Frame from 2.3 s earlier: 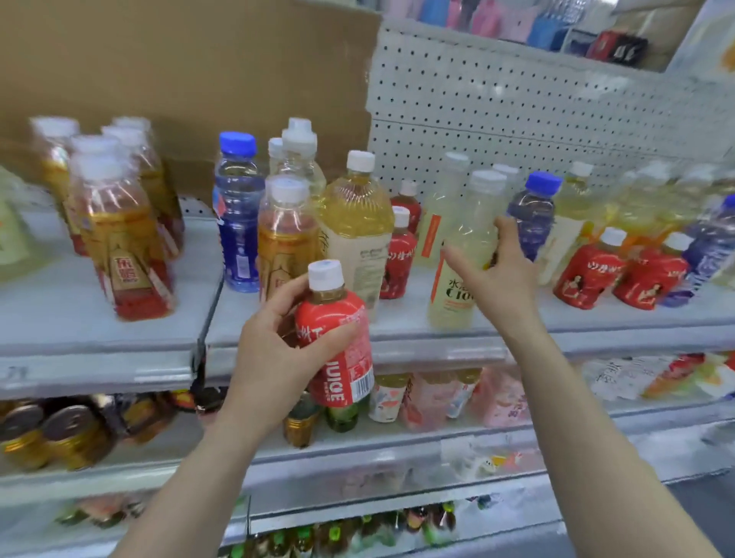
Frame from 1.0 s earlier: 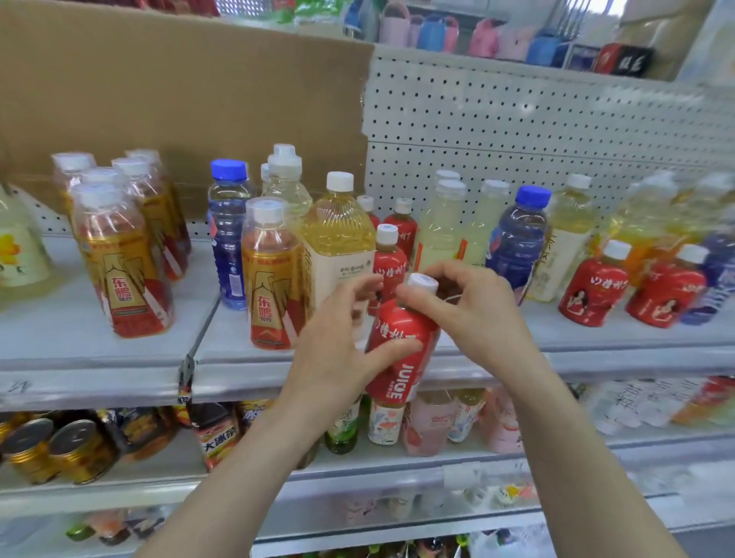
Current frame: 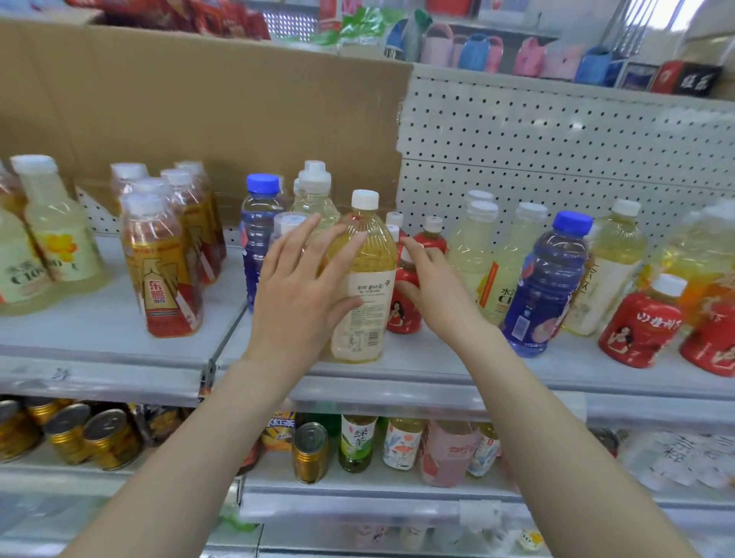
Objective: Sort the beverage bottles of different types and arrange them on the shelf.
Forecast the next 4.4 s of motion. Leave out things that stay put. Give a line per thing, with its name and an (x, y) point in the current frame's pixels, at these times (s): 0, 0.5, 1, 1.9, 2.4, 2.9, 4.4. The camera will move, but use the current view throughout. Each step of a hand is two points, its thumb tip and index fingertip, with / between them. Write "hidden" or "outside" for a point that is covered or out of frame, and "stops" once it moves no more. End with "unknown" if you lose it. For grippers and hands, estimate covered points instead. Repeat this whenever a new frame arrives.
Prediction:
large yellow tea bottle with cream label: (362, 280) (361, 278) (373, 283) (506, 320) (689, 355) outside outside
blue Mizone bottle with blue cap: (547, 285) (547, 285) (547, 285) (547, 285) (547, 285) (601, 283) outside
left hand: (354, 298)/(353, 233) (316, 305)/(277, 254) (302, 306)/(272, 253) (327, 304)/(268, 258) (565, 324)/(512, 268) (621, 319)/(570, 272) outside
right hand: (398, 280)/(406, 235) (323, 282)/(390, 225) (345, 289)/(398, 262) (485, 321)/(532, 302) (686, 363)/(718, 331) outside outside

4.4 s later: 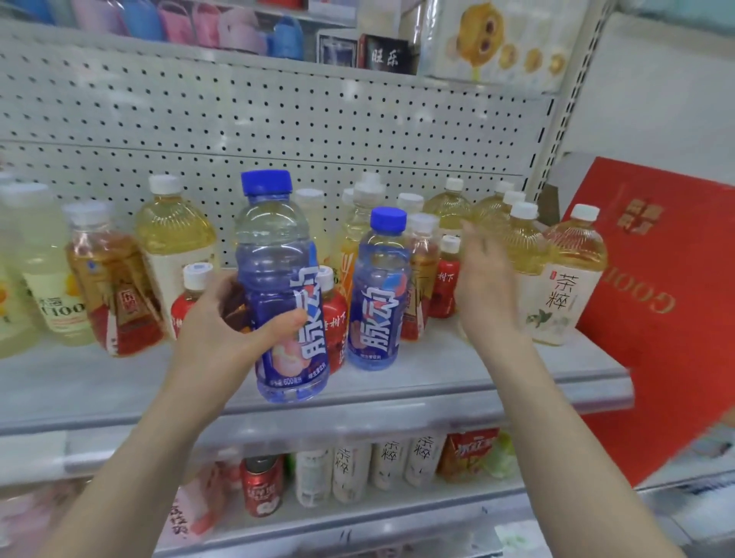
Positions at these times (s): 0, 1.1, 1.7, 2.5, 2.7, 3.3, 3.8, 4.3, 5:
blue Mizone bottle with blue cap: (281, 288) (325, 320) (287, 342) outside outside outside outside hidden hidden
small red juice bottle: (446, 280) (448, 328) (454, 325) outside outside outside outside outside outside
left hand: (317, 320)/(277, 275) (347, 354)/(319, 303) (320, 364)/(282, 324) outside outside outside outside unknown
right hand: (463, 252)/(463, 224) (442, 261)/(444, 262) (419, 324)/(468, 303) outside outside outside outside outside outside

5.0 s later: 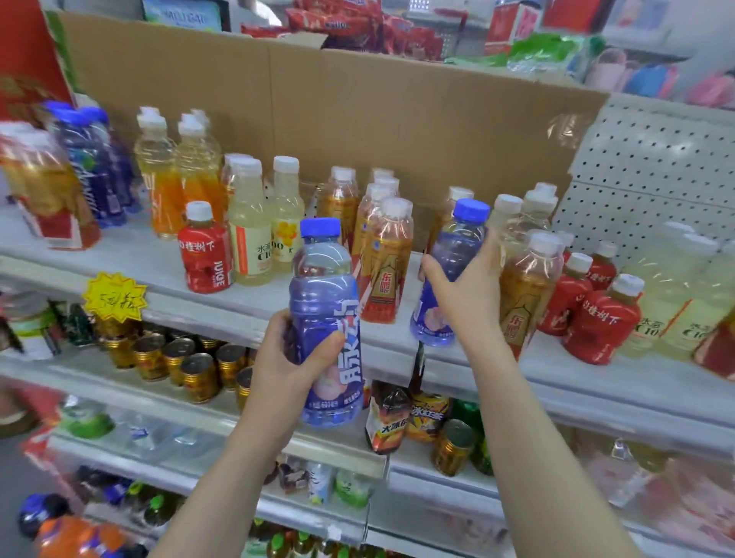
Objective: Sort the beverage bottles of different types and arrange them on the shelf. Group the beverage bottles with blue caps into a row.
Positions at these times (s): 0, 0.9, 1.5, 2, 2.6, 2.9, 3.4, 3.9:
blue Mizone bottle with blue cap: (325, 323) (98, 321) outside outside outside (38, 206) (113, 200) (94, 185)
blue Mizone bottle with blue cap: (450, 274) (244, 299) (111, 188) (118, 195) (131, 165) stops
gold and red energy drink bottle: (55, 193) (55, 193) (55, 193) (55, 193) (55, 193) (55, 193) (50, 186) outside
left hand: (347, 343)/(324, 317) (79, 320)/(88, 307) outside outside outside outside/(8, 182) (56, 185)/(9, 143) outside
right hand: (430, 256)/(480, 223) (196, 266)/(234, 226) (48, 166)/(88, 126) (80, 178)/(112, 141) (84, 140)/(110, 122) outside/(9, 136) (61, 178)/(103, 143) (51, 165)/(94, 132)

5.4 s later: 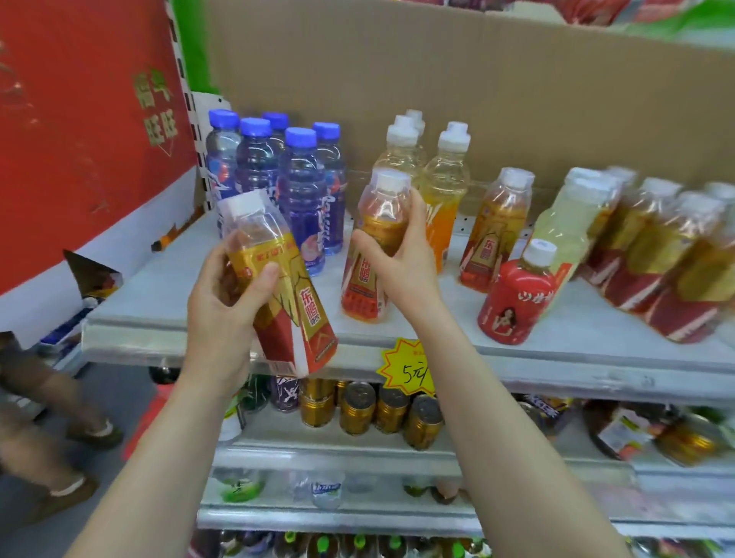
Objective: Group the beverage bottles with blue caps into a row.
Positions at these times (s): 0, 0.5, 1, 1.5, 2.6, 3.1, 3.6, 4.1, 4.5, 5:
gold and red energy drink bottle: (281, 288) (420, 359) (683, 393) (638, 367) (729, 284) (645, 274) (652, 272) stops
gold and red energy drink bottle: (377, 245) (569, 379) outside (671, 272) (624, 234) stops
small red juice bottle: (517, 297) (517, 297) (517, 297) (517, 297) (530, 298) (509, 296) (479, 287) (482, 285) (486, 289) (633, 333)
pale yellow C100 bottle: (563, 242) (563, 242) (563, 242) (563, 242) (563, 242) (563, 242) (563, 255) (586, 267) (605, 267) outside
left hand: (277, 269)/(255, 232) (460, 328)/(406, 295) outside/(684, 333) (710, 346)/(642, 308) (586, 286)/(542, 244) (555, 297)/(515, 252) (518, 289)/(478, 247) (520, 288)/(482, 245) (525, 297)/(493, 248) (696, 343)/(631, 287)
right hand: (355, 234)/(403, 183) (553, 340)/(580, 312) outside (650, 250)/(688, 200) outside (658, 230)/(681, 196) (550, 241)/(570, 208) (587, 237)/(581, 223) (587, 254)/(600, 224) outside

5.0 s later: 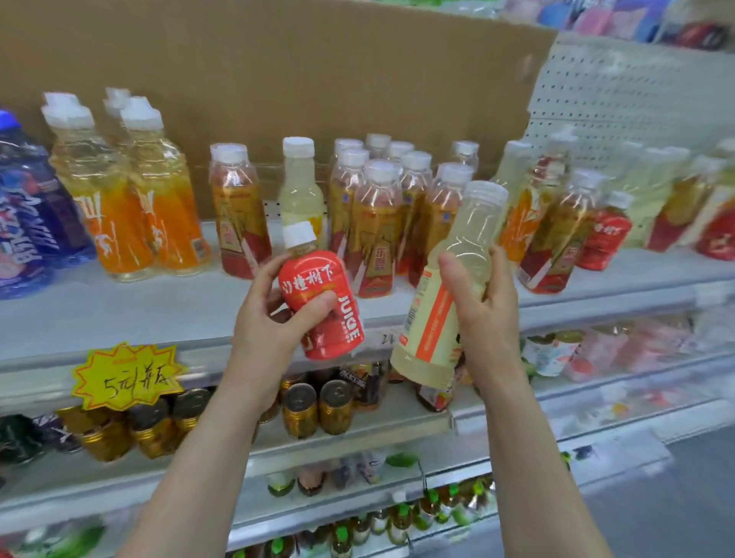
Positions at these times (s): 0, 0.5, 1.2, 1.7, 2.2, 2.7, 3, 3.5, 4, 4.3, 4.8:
small red juice bottle: (319, 297) (606, 308) (623, 238) (626, 227) (602, 231) (602, 238) stops
pale yellow C100 bottle: (448, 288) (705, 309) outside (729, 213) (679, 210) (657, 208) (658, 201) stops
gold and red energy drink bottle: (559, 234) (559, 234) (559, 234) (559, 234) (559, 234) (559, 234) (559, 234) (571, 228) (519, 237) (518, 237) (546, 220)
orange sports drink bottle with white nozzle cap: (532, 205) (532, 205) (532, 205) (532, 205) (532, 205) (532, 205) (532, 205) (532, 205) (540, 205) (563, 208) (609, 195)
left hand: (332, 298)/(299, 251) (620, 316)/(571, 265) (635, 249)/(604, 213) (627, 235)/(616, 183) (605, 245)/(612, 207) (605, 247)/(612, 208) (610, 245)/(613, 221) (606, 246)/(574, 216) (548, 245)/(501, 214) (541, 247)/(495, 219) (560, 232)/(502, 205)
right hand: (443, 256)/(456, 239) (680, 286)/(675, 271) outside (700, 208)/(719, 189) (668, 210)/(669, 192) (651, 208)/(660, 192) (668, 206)/(669, 187) (666, 197)/(664, 174) (541, 187)/(546, 153) (560, 193)/(570, 168) (607, 180)/(619, 146)

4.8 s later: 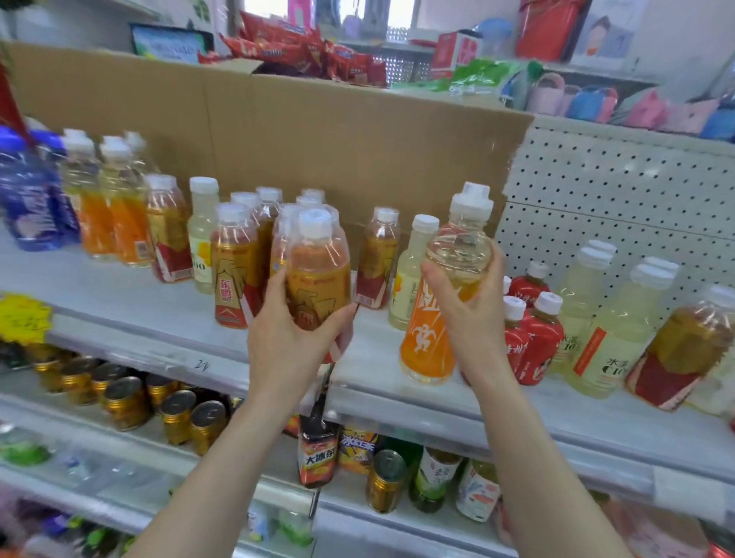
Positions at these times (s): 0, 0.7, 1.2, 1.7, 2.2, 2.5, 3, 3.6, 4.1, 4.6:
gold and red energy drink bottle: (318, 285) (248, 277) stops
orange sports drink bottle with white nozzle cap: (448, 285) (439, 315) (514, 357) (622, 413) outside outside outside outside outside outside
pale yellow C100 bottle: (413, 272) (413, 272) (414, 271) (506, 310) (686, 360) (678, 360) (734, 359) stops
gold and red energy drink bottle: (683, 349) (683, 349) (683, 349) (683, 349) (683, 349) (683, 349) (731, 357) outside outside (581, 525)
left hand: (351, 306)/(296, 262) (281, 288)/(217, 244) (434, 289)/(408, 265) (513, 327)/(495, 305) (702, 381)/(646, 343) (693, 385)/(624, 337) outside/(728, 271) outside outside (654, 495)/(588, 446)
right hand: (424, 265)/(469, 233) (421, 289)/(464, 259) (512, 317)/(543, 290) (639, 365)/(665, 347) outside outside outside outside outside outside

